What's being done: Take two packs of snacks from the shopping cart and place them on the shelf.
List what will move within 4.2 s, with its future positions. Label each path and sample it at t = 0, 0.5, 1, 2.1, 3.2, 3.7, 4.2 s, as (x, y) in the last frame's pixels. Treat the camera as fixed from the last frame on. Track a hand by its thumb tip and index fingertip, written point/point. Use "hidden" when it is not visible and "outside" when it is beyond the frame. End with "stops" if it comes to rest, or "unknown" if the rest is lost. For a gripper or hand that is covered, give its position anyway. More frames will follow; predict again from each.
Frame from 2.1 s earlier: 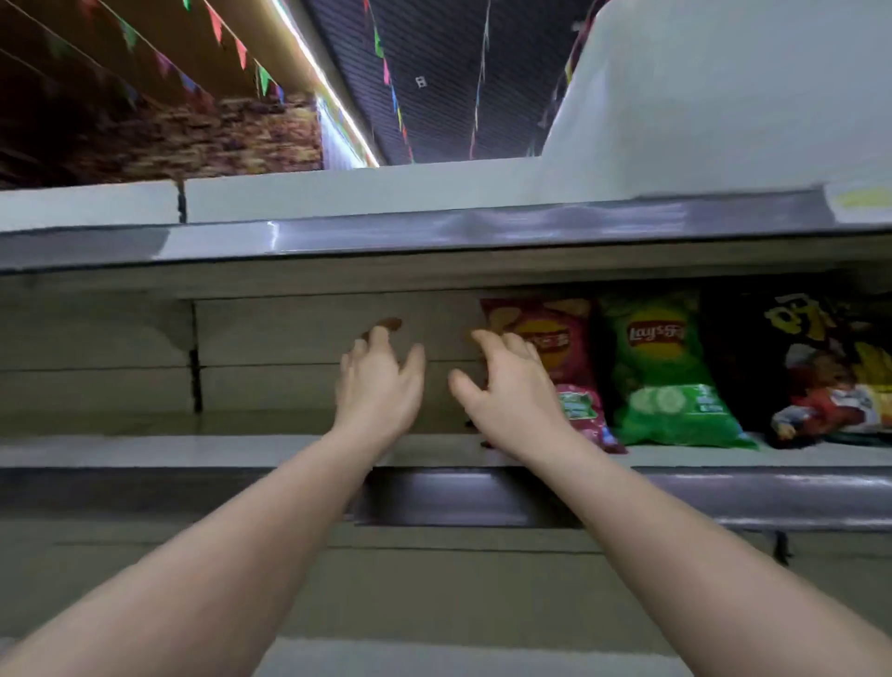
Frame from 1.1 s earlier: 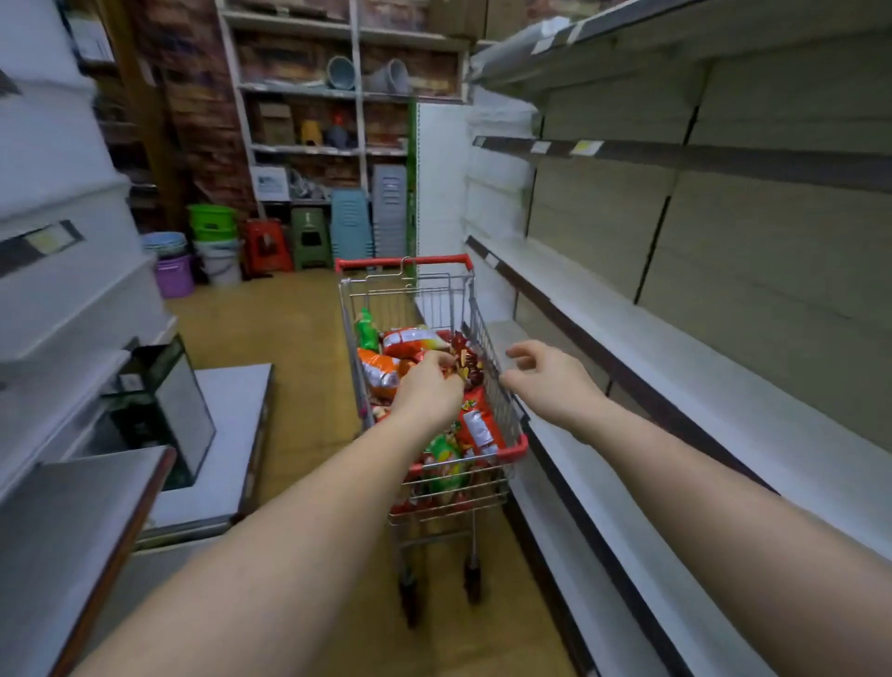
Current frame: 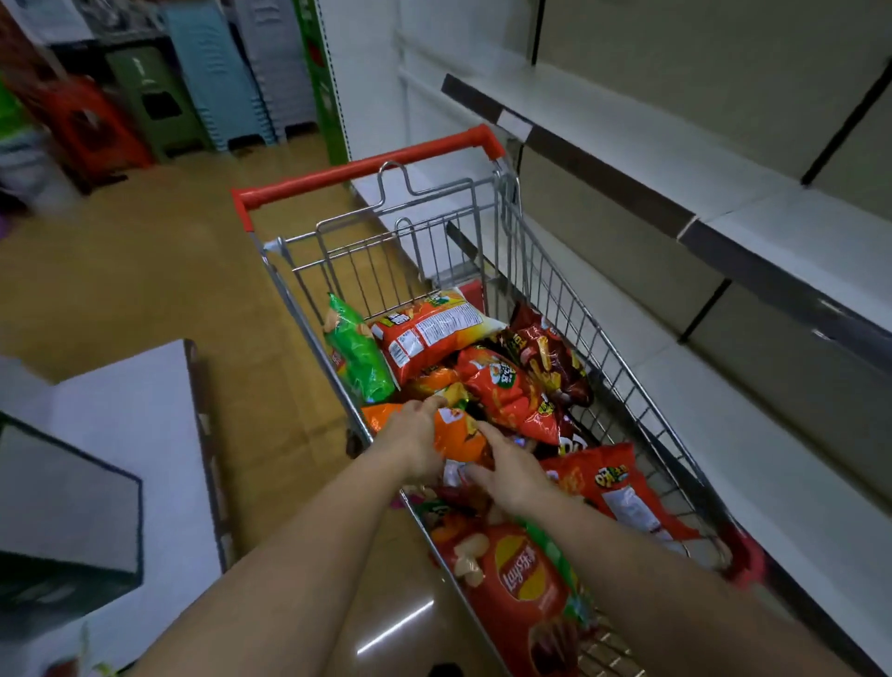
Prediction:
orange potato snack bag: (449, 436) (512, 380) (467, 330) (377, 340) hidden hidden hidden
left hand: (441, 467)/(441, 394) (506, 414)/(473, 350) (430, 275)/(412, 322) (391, 308)/(356, 305) unknown
right hand: (463, 466)/(473, 416) (529, 328)/(520, 322) (513, 317)/(501, 289) (504, 374)/(514, 342) unknown

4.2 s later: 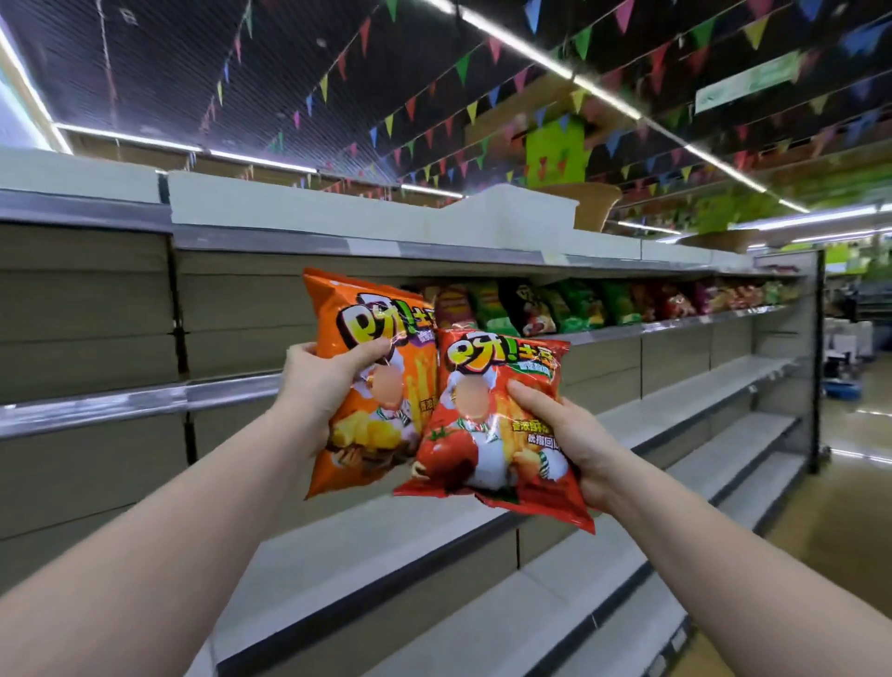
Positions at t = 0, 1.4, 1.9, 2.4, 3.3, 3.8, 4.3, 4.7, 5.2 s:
orange potato snack bag: (371, 384) (405, 316) (415, 317) (423, 318) hidden hidden hidden hidden hidden
red tomato potato snack bag: (495, 426) (412, 321) (390, 314) (367, 307) stops
left hand: (400, 332)/(347, 341) (393, 296)/(402, 307) unknown
right hand: (497, 391)/(495, 400) (399, 307)/(401, 309) (440, 290)/(438, 278) (440, 296)/(440, 287) (132, 552)/(83, 536) unknown

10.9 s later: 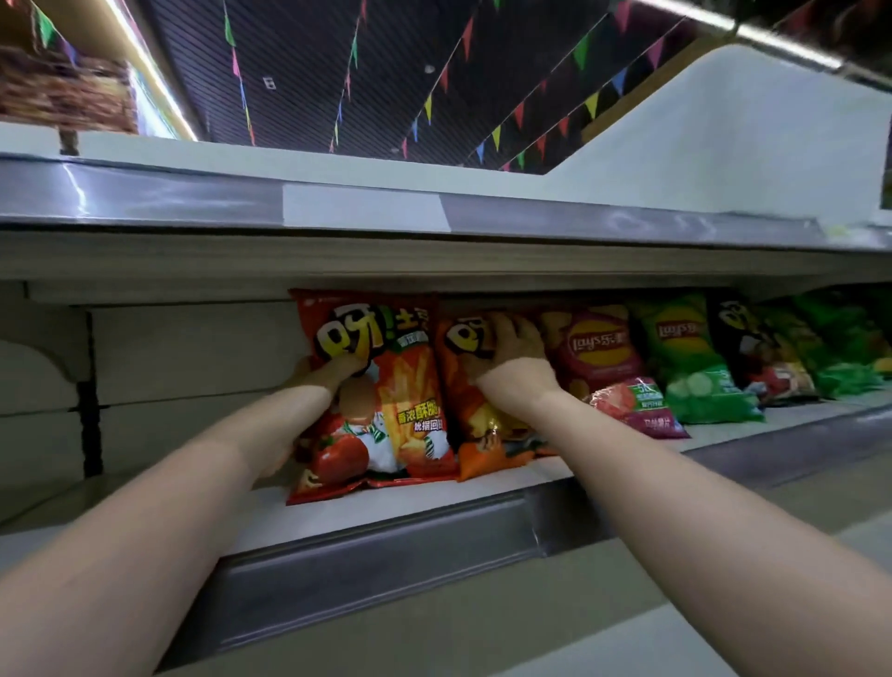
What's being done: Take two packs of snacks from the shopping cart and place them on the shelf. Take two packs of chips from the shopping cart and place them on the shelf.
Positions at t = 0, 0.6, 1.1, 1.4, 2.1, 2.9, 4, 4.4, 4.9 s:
orange potato snack bag: (491, 398) (498, 408) (518, 392) stops
red tomato potato snack bag: (374, 395) (377, 405) (387, 370) stops
left hand: (372, 356)/(363, 377) (368, 360)/(346, 404) outside unknown
right hand: (460, 353)/(491, 310) (461, 347)/(481, 310) (177, 519)/(175, 432) unknown

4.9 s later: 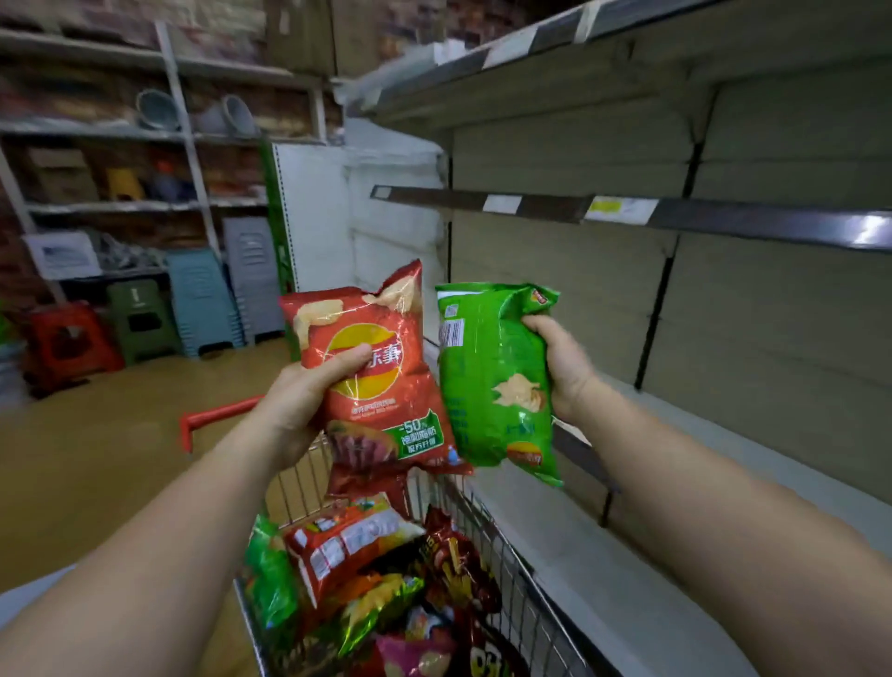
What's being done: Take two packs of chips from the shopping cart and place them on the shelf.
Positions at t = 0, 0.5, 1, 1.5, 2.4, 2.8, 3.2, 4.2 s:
red Lay's chip bag: (369, 380) (451, 317) (743, 307) hidden hidden hidden hidden hidden
green Lay's chip bag: (498, 380) (533, 317) (867, 256) hidden hidden hidden hidden hidden
left hand: (386, 357)/(372, 352) (410, 293)/(476, 294) (771, 283)/(722, 270) unknown
right hand: (517, 320)/(502, 332) (525, 269)/(495, 308) (794, 222)/(816, 237) unknown

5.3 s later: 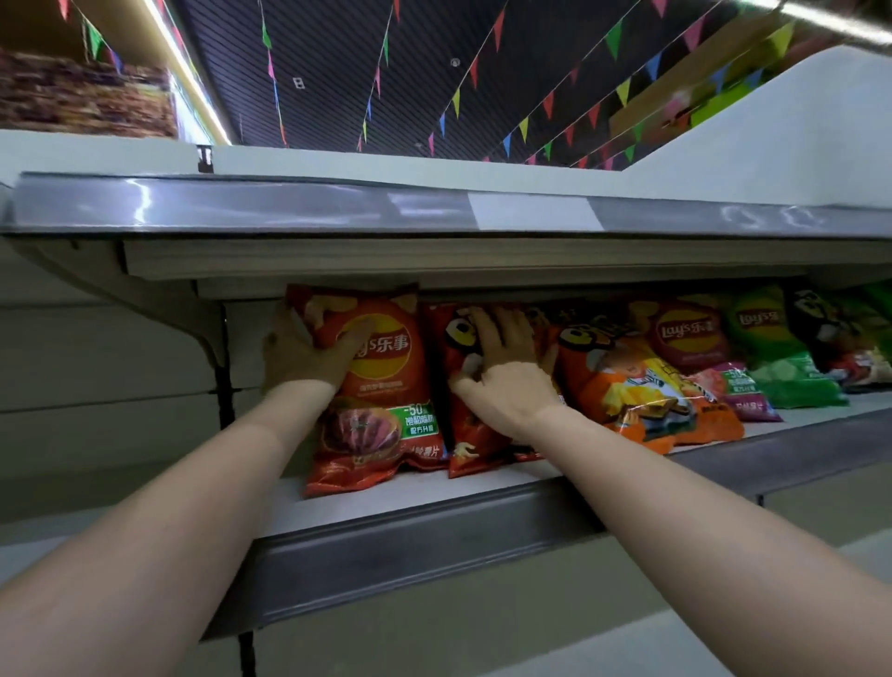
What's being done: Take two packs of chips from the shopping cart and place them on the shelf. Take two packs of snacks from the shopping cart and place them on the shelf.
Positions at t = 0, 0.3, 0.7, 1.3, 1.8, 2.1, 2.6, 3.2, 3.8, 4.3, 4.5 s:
orange potato snack bag: (634, 384) (677, 390) (604, 367) (635, 360) (618, 388) hidden hidden hidden hidden hidden hidden
red Lay's chip bag: (369, 391) (367, 394) (385, 403) (371, 384) (371, 384) hidden hidden hidden hidden hidden hidden
left hand: (381, 319)/(292, 302) (367, 326)/(281, 283) (483, 392)/(400, 368) (511, 429)/(480, 358) (184, 437)/(154, 357) unknown
right hand: (455, 367)/(472, 323) (540, 338)/(571, 286) (578, 368)/(604, 338) (524, 389)/(561, 368) (191, 405)/(224, 358) unknown

